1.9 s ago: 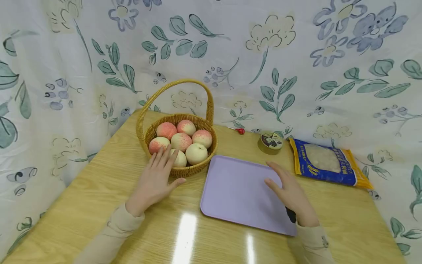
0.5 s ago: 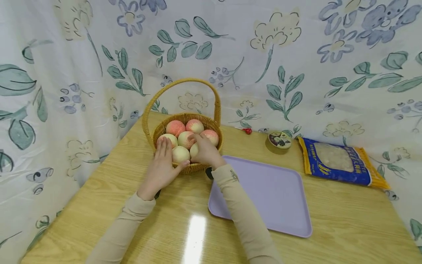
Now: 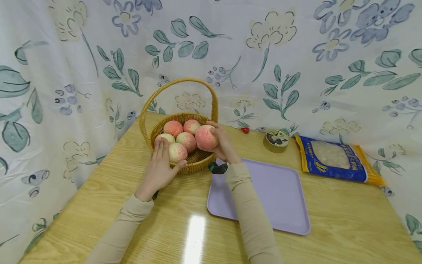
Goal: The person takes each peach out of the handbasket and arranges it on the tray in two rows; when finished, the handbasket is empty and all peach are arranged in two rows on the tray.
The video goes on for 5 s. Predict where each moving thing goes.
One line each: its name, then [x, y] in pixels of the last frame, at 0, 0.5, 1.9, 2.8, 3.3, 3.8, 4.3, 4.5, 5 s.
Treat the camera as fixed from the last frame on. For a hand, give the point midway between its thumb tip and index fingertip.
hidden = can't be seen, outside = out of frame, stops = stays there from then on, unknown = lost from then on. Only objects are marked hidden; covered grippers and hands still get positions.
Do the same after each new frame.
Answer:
pink and cream peach: [206, 137] [234, 143] [227, 158] stops
pink and cream peach: [207, 138] [207, 138] [207, 138] [203, 141] [203, 138] [207, 122] [246, 136] [253, 149] [248, 161]
right hand: [203, 126] [232, 133] [233, 142] [198, 128] [199, 127] [206, 113] [245, 129] [252, 141] [247, 153]

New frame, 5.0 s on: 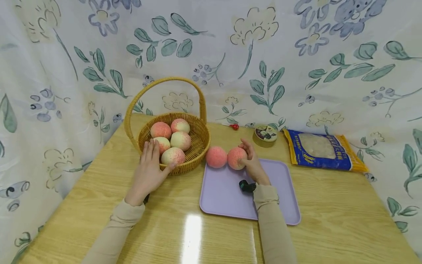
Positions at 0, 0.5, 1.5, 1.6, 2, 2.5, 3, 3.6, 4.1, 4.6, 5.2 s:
pink and cream peach: [181, 142] [181, 142] [181, 142] [181, 142] [181, 142] [175, 141] [178, 134] [198, 125] [240, 131] [261, 150] [257, 162]
right hand: [236, 150] [238, 151] [198, 121] [191, 123] [178, 129] [177, 132] [181, 124] [202, 115] [244, 121] [264, 140] [262, 146]

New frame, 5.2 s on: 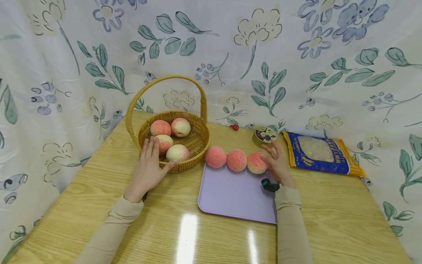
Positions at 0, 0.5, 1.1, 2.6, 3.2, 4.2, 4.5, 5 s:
pink and cream peach: [177, 154] [177, 154] [177, 154] [177, 154] [172, 152] [224, 132] [252, 137] [280, 154]
right hand: [262, 147] [258, 146] [261, 131] [172, 137] [165, 145] [223, 123] [253, 129] [282, 145]

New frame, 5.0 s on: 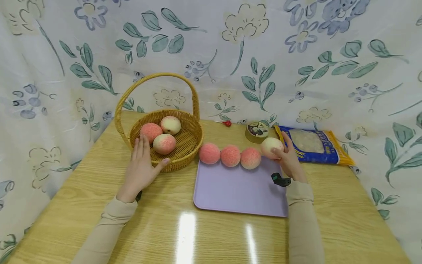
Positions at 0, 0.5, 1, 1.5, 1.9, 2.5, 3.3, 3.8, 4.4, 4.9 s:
pink and cream peach: [272, 148] [278, 159] [272, 160] stops
pink and cream peach: [164, 144] [164, 144] [164, 144] [164, 144] [164, 144] [164, 144] [158, 146] [160, 136] [187, 132] [206, 143]
right hand: [273, 140] [277, 150] [272, 151] [273, 139] [246, 122] [178, 114] [151, 145] [154, 133] [182, 126] [202, 138]

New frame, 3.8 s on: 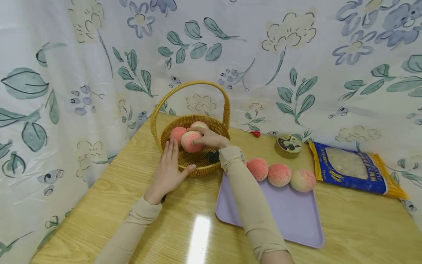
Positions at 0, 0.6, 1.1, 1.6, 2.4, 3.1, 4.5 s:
pink and cream peach: [192, 142] [219, 140] [237, 153] [244, 169] [237, 184] stops
right hand: [185, 136] [212, 133] [231, 146] [237, 161] [230, 175] [236, 163] [176, 130]

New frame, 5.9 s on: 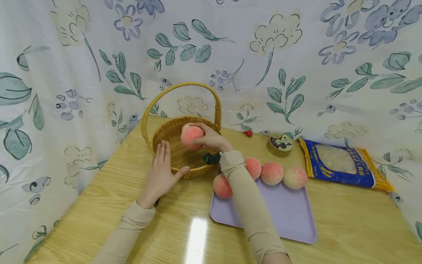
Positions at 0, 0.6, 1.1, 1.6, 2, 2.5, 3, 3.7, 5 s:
pink and cream peach: [193, 137] [226, 143] [245, 164] [254, 186] [252, 187] [251, 190] stops
right hand: [186, 134] [220, 140] [239, 161] [247, 183] [245, 186] [244, 188] [249, 175] [217, 131] [185, 123]

